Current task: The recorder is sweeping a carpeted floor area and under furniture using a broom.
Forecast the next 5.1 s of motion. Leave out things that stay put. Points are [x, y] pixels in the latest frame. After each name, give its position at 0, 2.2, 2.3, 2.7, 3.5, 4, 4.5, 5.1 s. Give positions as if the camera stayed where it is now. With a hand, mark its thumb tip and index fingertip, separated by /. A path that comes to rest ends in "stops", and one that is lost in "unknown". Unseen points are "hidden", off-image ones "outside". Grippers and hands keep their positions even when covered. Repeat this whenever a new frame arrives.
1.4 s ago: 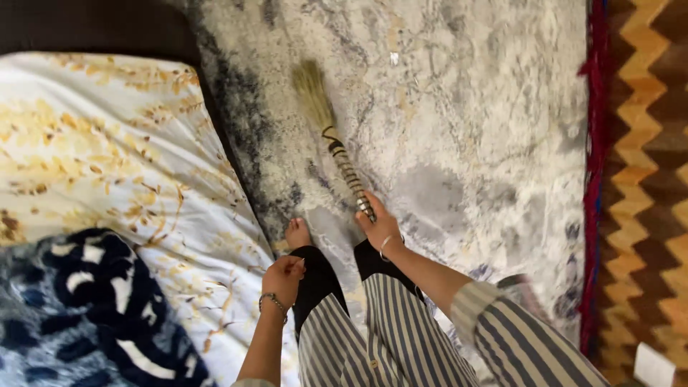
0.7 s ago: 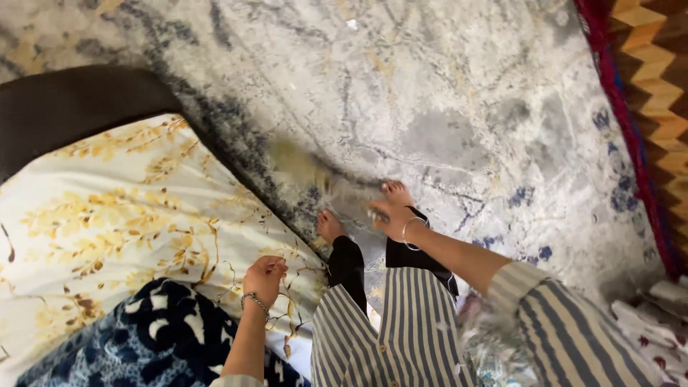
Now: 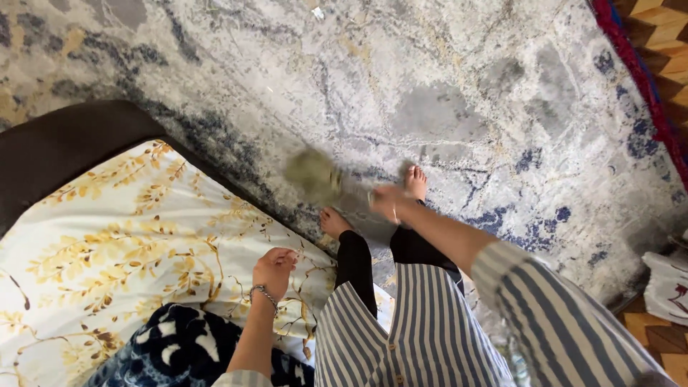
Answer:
straw hand broom: [335, 187] [416, 158] [369, 105] [445, 79] [534, 72] outside [481, 48] outside
thin straw piece: hidden [295, 212] [297, 207] [325, 173] [345, 100] [360, 77] [343, 30] outside
left hand: [293, 253]/[294, 253] [299, 211]/[300, 214] [303, 203]/[304, 206] [330, 170]/[327, 173] [343, 103]/[346, 99] [362, 80]/[361, 78] [341, 30]/[339, 31] outside
right hand: [373, 198]/[371, 189] [388, 187]/[385, 209] [362, 157]/[362, 179] [423, 155]/[422, 155] [465, 130]/[464, 123] [399, 38]/[394, 28] [425, 91]/[434, 80] [514, 18]/[512, 17]

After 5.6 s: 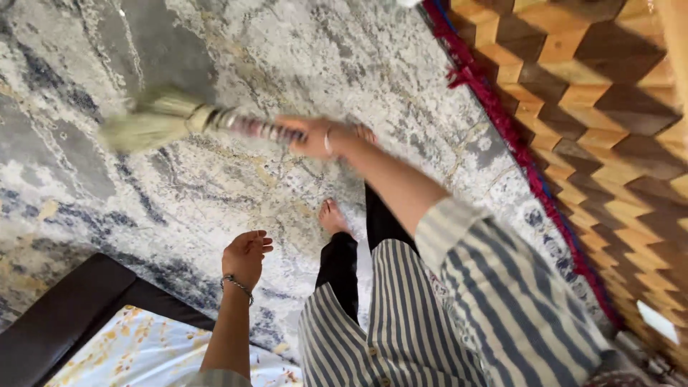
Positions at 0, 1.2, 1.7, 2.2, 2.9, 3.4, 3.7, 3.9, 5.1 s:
straw hand broom: [206, 118] [431, 54] outside [140, 52] outside outside outside outside outside
thin straw piece: hidden hidden hidden hidden hidden [176, 124] [170, 110] [153, 54] outside
left hand: [259, 240]/[265, 234] [277, 180]/[282, 178] [272, 172]/[276, 168] [225, 160]/[225, 146] [186, 156]/[190, 144] [176, 132]/[179, 121] [169, 113]/[172, 104] [150, 51]/[156, 47] outside
right hand: [298, 149]/[284, 121] [382, 98]/[390, 84] [367, 56]/[370, 35] [234, 69]/[232, 49] [217, 17]/[224, 11] [367, 13]/[367, 20] outside outside outside

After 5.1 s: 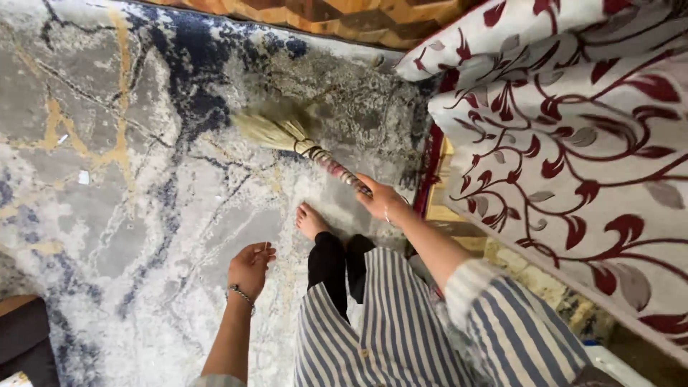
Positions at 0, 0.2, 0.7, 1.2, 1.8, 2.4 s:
straw hand broom: [306, 148] [400, 134] [310, 142] [333, 112] [379, 151] [296, 198]
thin straw piece: [263, 249] [261, 237] [285, 221] [285, 208] [296, 253] [327, 311]
left hand: [266, 253]/[271, 249] [260, 240]/[266, 234] [283, 225]/[287, 218] [286, 219]/[286, 209] [298, 259]/[295, 249] [332, 316]/[324, 308]
right hand: [361, 198]/[363, 177] [420, 210]/[428, 191] [397, 167]/[392, 143] [330, 149]/[341, 157] [380, 159]/[390, 158] [314, 207]/[329, 212]

